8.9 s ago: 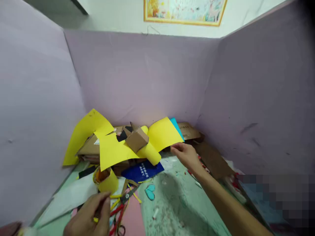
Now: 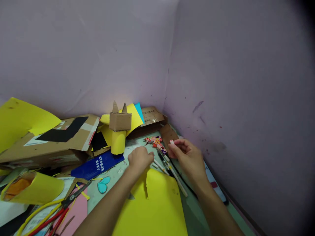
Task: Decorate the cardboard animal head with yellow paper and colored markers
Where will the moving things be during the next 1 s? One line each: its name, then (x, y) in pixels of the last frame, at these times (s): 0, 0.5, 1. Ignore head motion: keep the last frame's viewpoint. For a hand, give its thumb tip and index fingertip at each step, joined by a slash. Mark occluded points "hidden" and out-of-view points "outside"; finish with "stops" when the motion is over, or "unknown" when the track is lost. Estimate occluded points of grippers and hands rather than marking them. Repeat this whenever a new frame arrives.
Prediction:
white marker with red tip: (158, 165) (147, 147) (151, 159)
white marker cap: (172, 142) (161, 151) (157, 156)
left hand: (149, 153)/(145, 153) (148, 150)/(147, 150) (148, 161)/(151, 164)
right hand: (168, 144)/(169, 146) (163, 149)/(160, 148) (159, 155)/(154, 154)

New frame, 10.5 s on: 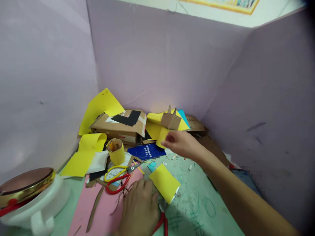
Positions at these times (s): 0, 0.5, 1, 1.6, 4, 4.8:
cardboard animal head on yellow tube body: (170, 122) (170, 122) (173, 120) (187, 157) (144, 120) (144, 120)
small yellow paper square: (165, 183) (165, 166) (155, 113) (163, 137) (155, 197) (180, 175)
large red and yellow scissors: (162, 215) (172, 193) stops
left hand: (152, 194)/(155, 190) (164, 162)/(164, 162) (157, 110)/(157, 111) (167, 141)/(166, 130) (154, 186)/(147, 183) (102, 160)/(98, 160)
right hand: (158, 146)/(163, 147) (186, 123)/(187, 121) (168, 121)/(184, 114) (190, 169)/(204, 139) (173, 139)/(175, 130) (186, 176)/(184, 181)

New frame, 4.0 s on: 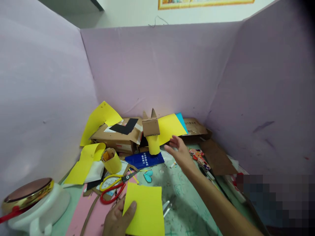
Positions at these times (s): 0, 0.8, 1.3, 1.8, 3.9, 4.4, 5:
small yellow paper square: (144, 210) (176, 186) (188, 190) (189, 190) (188, 186) (190, 169) (182, 180)
large red and yellow scissors: (166, 209) (166, 209) (166, 209) hidden hidden hidden (96, 182)
red and yellow scissors with dark blades: (120, 182) (120, 182) (120, 182) (120, 182) hidden hidden (152, 175)
left hand: (140, 198)/(136, 194) (97, 170)/(94, 170) (113, 187)/(115, 185) unknown
right hand: (164, 147)/(170, 137) (178, 188)/(179, 193) (191, 197)/(191, 192) (192, 199)/(191, 191) (194, 199)/(188, 184) (196, 177)/(190, 171) (188, 187)/(184, 184)

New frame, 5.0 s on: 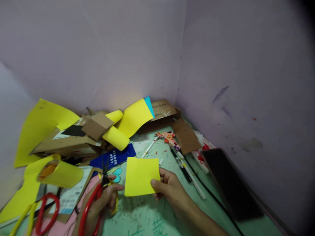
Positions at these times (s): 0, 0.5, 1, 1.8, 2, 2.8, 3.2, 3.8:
small yellow paper square: (142, 176) (134, 197) (136, 200) (144, 189) (141, 206) (156, 174) (157, 169) (153, 175)
red and yellow scissors with dark blades: (103, 184) (106, 193) (107, 194) (108, 194) (109, 194) (114, 195) (133, 210) (134, 208)
left hand: (113, 184)/(115, 179) (125, 196)/(120, 194) (125, 198)/(120, 193) (121, 190)/(120, 182) (124, 195)/(122, 184) (126, 196)/(125, 183) (135, 221)/(138, 196) (137, 214)/(141, 194)
right hand: (148, 183)/(147, 178) (142, 189)/(145, 197) (142, 194)/(144, 197) (148, 184)/(146, 182) (144, 194)/(142, 193) (160, 168)/(157, 163) (166, 164)/(161, 160) (162, 169)/(157, 166)

